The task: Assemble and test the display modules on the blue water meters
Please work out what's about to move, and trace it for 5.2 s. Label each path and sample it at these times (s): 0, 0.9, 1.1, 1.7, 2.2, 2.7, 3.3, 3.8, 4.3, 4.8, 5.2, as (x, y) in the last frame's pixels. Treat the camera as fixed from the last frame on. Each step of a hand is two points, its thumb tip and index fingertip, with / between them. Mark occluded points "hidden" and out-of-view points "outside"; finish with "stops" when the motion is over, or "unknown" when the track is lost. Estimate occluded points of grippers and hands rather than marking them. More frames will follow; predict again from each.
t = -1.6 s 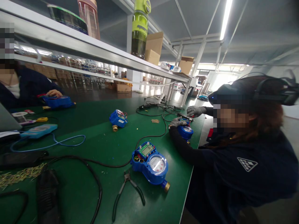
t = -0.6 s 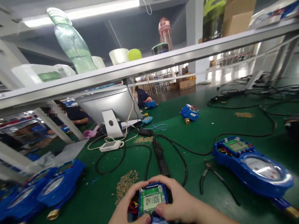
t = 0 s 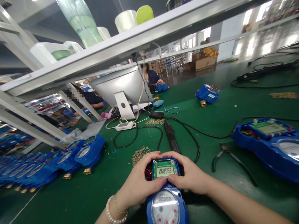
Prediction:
left hand: (164, 179)/(162, 158) (159, 179)/(159, 159) (160, 178)/(159, 158) (160, 178)/(158, 159) (161, 179)/(159, 159) (162, 180)/(161, 160) (160, 179)/(157, 161) (161, 176)/(157, 160) (162, 176)/(156, 160) (156, 186)/(158, 159) (164, 182)/(161, 159)
right hand: (168, 181)/(161, 158) (175, 174)/(161, 157) (174, 177)/(160, 157) (176, 183)/(159, 158) (176, 178)/(160, 157) (173, 177)/(161, 158) (179, 176)/(159, 155) (181, 181)/(158, 156) (178, 176)/(157, 156) (169, 179)/(159, 155) (169, 179)/(160, 154)

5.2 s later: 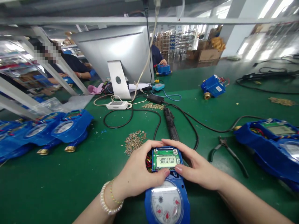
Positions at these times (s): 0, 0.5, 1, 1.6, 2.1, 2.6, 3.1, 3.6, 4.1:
blue water meter with display: (166, 184) (163, 184) (164, 183) (164, 182) (164, 181) (164, 184) (164, 184) (168, 190) (170, 180)
black electric screwdriver: (171, 126) (171, 126) (171, 126) (171, 126) (171, 126) (171, 126) (171, 126) (170, 126) (180, 87)
left hand: (167, 171)/(164, 147) (166, 173)/(165, 148) (166, 172)/(165, 148) (167, 173)/(166, 147) (166, 173)/(165, 148) (155, 180)/(163, 148) (172, 180)/(166, 149) (174, 191)/(167, 156) (177, 193)/(168, 154)
right hand: (174, 169)/(165, 141) (176, 170)/(172, 171) (176, 171)/(169, 172) (177, 173)/(168, 173) (176, 172)/(168, 171) (176, 173)/(166, 172) (175, 175)/(166, 177) (163, 123)/(171, 112) (173, 77)/(171, 77)

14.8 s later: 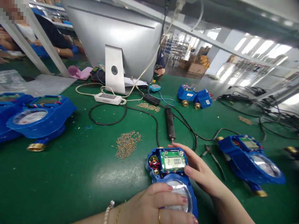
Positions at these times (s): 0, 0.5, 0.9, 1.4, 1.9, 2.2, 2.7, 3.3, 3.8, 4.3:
blue water meter with display: (172, 179) (173, 189) (175, 188) (177, 189) (176, 188) (176, 189) (175, 191) (174, 190) (173, 188) (173, 188)
left hand: outside (144, 172)/(149, 161) (155, 165)/(157, 163) (162, 176)/(168, 171) (163, 174)/(163, 180) (163, 171)/(160, 174) (160, 174)/(164, 176) (157, 174)/(159, 159) (157, 173)/(162, 162) (158, 178)/(164, 163)
right hand: (186, 167)/(174, 145) (184, 173)/(180, 150) (183, 171)/(179, 149) (184, 173)/(180, 150) (184, 173)/(179, 150) (184, 173)/(179, 150) (184, 172)/(179, 150) stops

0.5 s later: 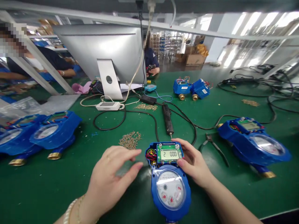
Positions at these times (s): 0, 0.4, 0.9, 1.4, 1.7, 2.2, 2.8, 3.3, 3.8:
left hand: (139, 164)/(141, 153) (150, 157)/(152, 155) (156, 165)/(161, 160) (156, 164)/(157, 169) (157, 162)/(154, 164) (153, 163)/(158, 166) (153, 164)/(153, 152) (152, 164)/(158, 155) (154, 168)/(161, 156)

